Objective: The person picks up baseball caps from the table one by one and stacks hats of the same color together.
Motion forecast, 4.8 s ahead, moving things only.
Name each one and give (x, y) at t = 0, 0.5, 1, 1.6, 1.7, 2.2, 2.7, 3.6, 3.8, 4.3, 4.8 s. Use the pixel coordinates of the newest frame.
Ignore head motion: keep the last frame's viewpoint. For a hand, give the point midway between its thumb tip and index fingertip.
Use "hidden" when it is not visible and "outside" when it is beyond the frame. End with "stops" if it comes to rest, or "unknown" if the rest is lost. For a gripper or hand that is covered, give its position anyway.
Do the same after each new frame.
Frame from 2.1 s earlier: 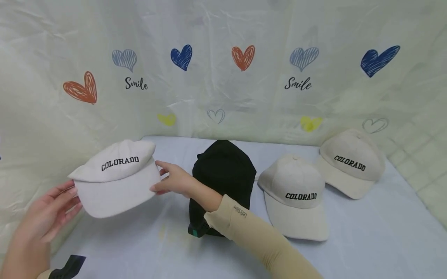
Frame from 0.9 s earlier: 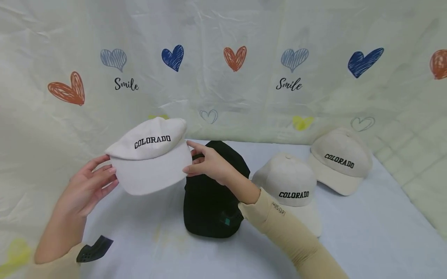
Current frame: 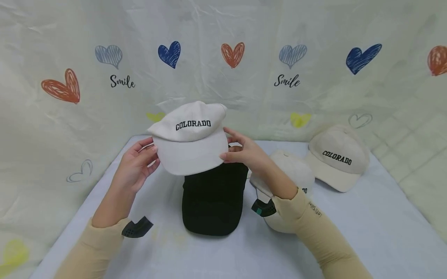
white COLORADO baseball cap: (190, 138) (209, 137) (225, 135) (249, 133) (251, 135) (272, 143) (287, 146) (291, 162) (291, 166) (292, 173) (292, 182)
left hand: (162, 143) (181, 141) (197, 142) (222, 139) (226, 140) (247, 148) (265, 151) (273, 169) (274, 173) (274, 181) (273, 192)
right hand: (228, 141) (246, 141) (262, 141) (284, 139) (287, 140) (304, 149) (321, 154) (324, 167) (325, 172) (328, 178) (328, 182)

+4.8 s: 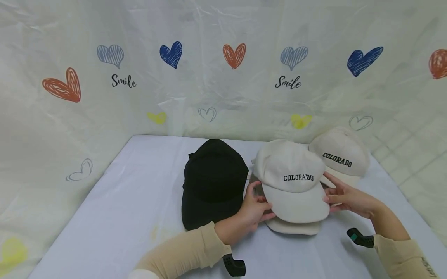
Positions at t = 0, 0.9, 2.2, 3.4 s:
left hand: (273, 193) (270, 196) (271, 199) (274, 177)
right hand: (329, 184) (323, 190) (323, 194) (341, 183)

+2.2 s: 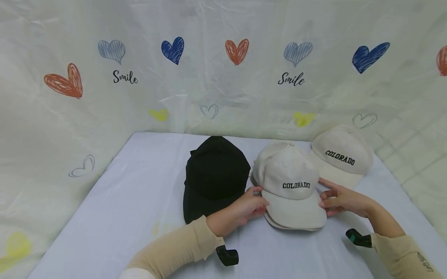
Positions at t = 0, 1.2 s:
left hand: (273, 197) (276, 175)
right hand: (325, 193) (343, 182)

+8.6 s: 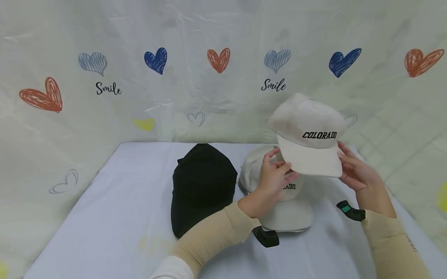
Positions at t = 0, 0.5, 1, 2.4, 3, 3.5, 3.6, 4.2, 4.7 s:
beige COLORADO baseball cap: (309, 136) (298, 137) (287, 144) (278, 159) (277, 163) (277, 170) (277, 171) (277, 180) (277, 181)
left hand: (293, 156) (282, 156) (272, 164) (264, 178) (262, 182) (261, 187) (261, 188) (261, 196) (260, 200)
right hand: (343, 148) (332, 148) (321, 153) (313, 167) (313, 170) (312, 175) (312, 176) (314, 185) (312, 180)

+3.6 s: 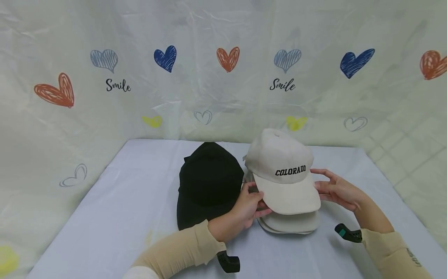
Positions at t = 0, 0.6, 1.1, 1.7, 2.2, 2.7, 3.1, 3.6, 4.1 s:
beige COLORADO baseball cap: (284, 172) (284, 181) (284, 182) stops
left hand: (268, 189) (268, 197) (266, 201) (263, 201) (265, 202) (262, 201) (237, 198) (171, 148) (170, 141)
right hand: (321, 178) (322, 187) (320, 183) (317, 186) (316, 187) (319, 187) (332, 173) (338, 155) (334, 148)

